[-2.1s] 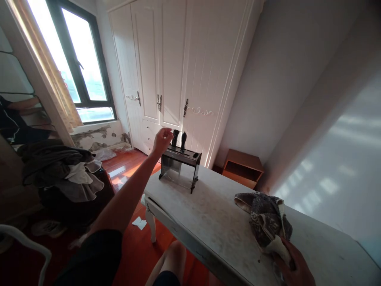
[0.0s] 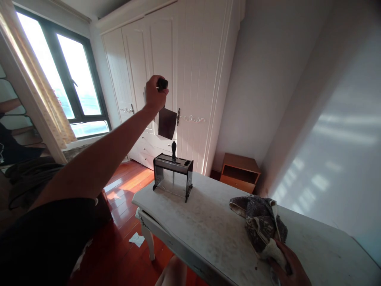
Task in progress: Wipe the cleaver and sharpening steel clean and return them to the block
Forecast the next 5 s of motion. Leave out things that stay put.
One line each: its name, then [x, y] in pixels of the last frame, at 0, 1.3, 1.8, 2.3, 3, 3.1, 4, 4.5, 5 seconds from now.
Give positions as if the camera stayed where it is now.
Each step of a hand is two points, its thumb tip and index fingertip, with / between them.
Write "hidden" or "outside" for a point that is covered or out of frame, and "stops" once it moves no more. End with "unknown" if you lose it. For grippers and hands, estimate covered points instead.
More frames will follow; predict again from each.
black-handled steel cleaver: hidden [240, 196] [234, 209] [235, 203] [235, 209] [235, 209] [238, 189] [235, 189] [226, 203]
brown and cream patterned cloth: [263, 225] [263, 225] [263, 225] [263, 235] [283, 249] [287, 248] [238, 220] [239, 220] [263, 200]
right hand: [273, 255]/[274, 243] [278, 262]/[275, 240] [279, 238]/[285, 226] [246, 218]/[265, 203] [292, 236]/[295, 224] [297, 237]/[302, 225] [238, 235]/[242, 219] [233, 237]/[240, 198] [275, 195]/[275, 189]

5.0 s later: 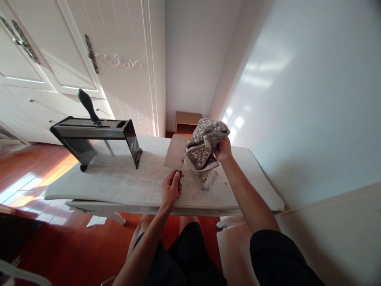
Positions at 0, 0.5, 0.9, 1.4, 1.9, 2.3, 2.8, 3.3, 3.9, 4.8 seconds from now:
brown and cream patterned cloth: [205, 144] [212, 162] [210, 165] [206, 169] [207, 171] [206, 172] [206, 173] [213, 153] [206, 172] [206, 179]
right hand: [213, 137]/[214, 132] [228, 167]/[229, 161] unknown

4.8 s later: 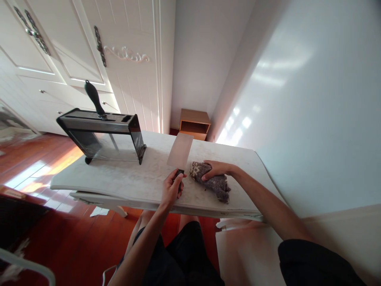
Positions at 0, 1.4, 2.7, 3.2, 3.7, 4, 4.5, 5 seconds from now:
black-handled steel cleaver: [180, 156] [198, 146] [196, 151] [186, 156] [189, 155] [191, 155] [189, 160] [192, 159]
brown and cream patterned cloth: [210, 180] [196, 162] [197, 170] [198, 175] [196, 175] [196, 179] [207, 170] [218, 169]
left hand: [183, 174]/[183, 173] [189, 181]/[189, 181] [187, 185]/[184, 191] [185, 180]/[185, 173] [186, 184]/[187, 179] [187, 186]/[186, 185] [189, 181]/[189, 178] [190, 181]/[190, 181]
right hand: [203, 181]/[200, 167] [186, 165]/[181, 159] [185, 175]/[182, 167] [199, 180]/[190, 172] [193, 177]/[187, 172] [190, 179]/[185, 175] [206, 168]/[200, 157] [219, 159]/[222, 157]

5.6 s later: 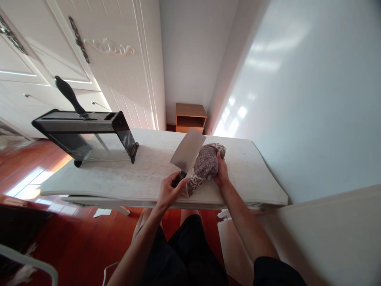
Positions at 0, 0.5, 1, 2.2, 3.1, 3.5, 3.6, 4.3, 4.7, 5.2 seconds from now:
black-handled steel cleaver: [186, 155] [180, 151] [182, 152] [178, 148] [188, 152] [198, 157] [197, 157] [192, 154] [192, 156] [208, 143]
brown and cream patterned cloth: [206, 165] [194, 172] hidden [194, 171] [202, 175] [219, 166] [217, 165] [212, 186] [222, 176] [190, 168]
left hand: [186, 179]/[184, 175] [188, 184]/[180, 173] [187, 185]/[179, 172] [190, 176]/[180, 169] [187, 179]/[186, 172] [192, 183]/[192, 179] [193, 183]/[191, 180] [188, 183]/[189, 179] [190, 182]/[190, 179] [189, 187]/[187, 189]
right hand: [218, 151]/[213, 151] [199, 157]/[195, 155] unknown

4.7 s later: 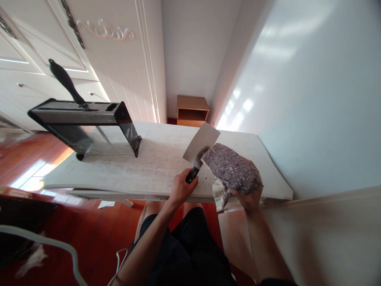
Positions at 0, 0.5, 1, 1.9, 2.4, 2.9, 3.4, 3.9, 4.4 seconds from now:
black-handled steel cleaver: [198, 150] [214, 137] [200, 154] [195, 151] [192, 143] [191, 150] [196, 152] [194, 147] [196, 151]
brown and cream patterned cloth: [231, 171] [199, 162] [221, 139] [222, 141] [207, 166] [215, 153] [223, 159] [206, 176] [214, 164]
left hand: [196, 176]/[196, 173] [194, 181]/[192, 184] [197, 178]/[197, 174] [195, 178]/[194, 174] [193, 177]/[194, 172] [195, 177]/[193, 176] [196, 180]/[196, 178] [194, 177]/[193, 176] [196, 179]/[193, 179]
right hand: [227, 185]/[243, 159] [198, 175]/[194, 154] [220, 149]/[227, 128] [220, 153]/[230, 132] [205, 179]/[210, 157] [209, 165]/[222, 146] [215, 171]/[230, 157] [204, 190]/[211, 165] [212, 174]/[219, 154]

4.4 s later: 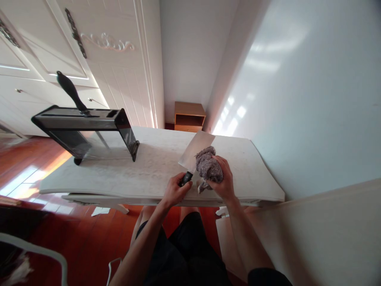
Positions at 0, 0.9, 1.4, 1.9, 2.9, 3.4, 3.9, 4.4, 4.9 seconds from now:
black-handled steel cleaver: [192, 155] [198, 148] [205, 141] [196, 159] [198, 158] [187, 152] [180, 151] [203, 140] [191, 157]
brown and cream patterned cloth: [208, 167] [200, 177] [195, 162] [213, 148] [234, 146] [223, 157] [230, 158] [197, 165] [205, 149]
left hand: [192, 182]/[189, 182] [191, 187]/[192, 184] [190, 186]/[191, 183] [192, 185]/[194, 181] [195, 187]/[192, 180] [181, 181]/[187, 177] [179, 175]/[177, 178] [186, 181]/[175, 187] [186, 178]/[181, 182]
right hand: [207, 177]/[213, 158] [202, 192]/[201, 167] [199, 173]/[196, 153] [214, 158]/[217, 140] [231, 152]/[241, 135] [222, 171]/[228, 156] [229, 171]/[235, 161] [201, 179]/[191, 161] [212, 160]/[203, 144]

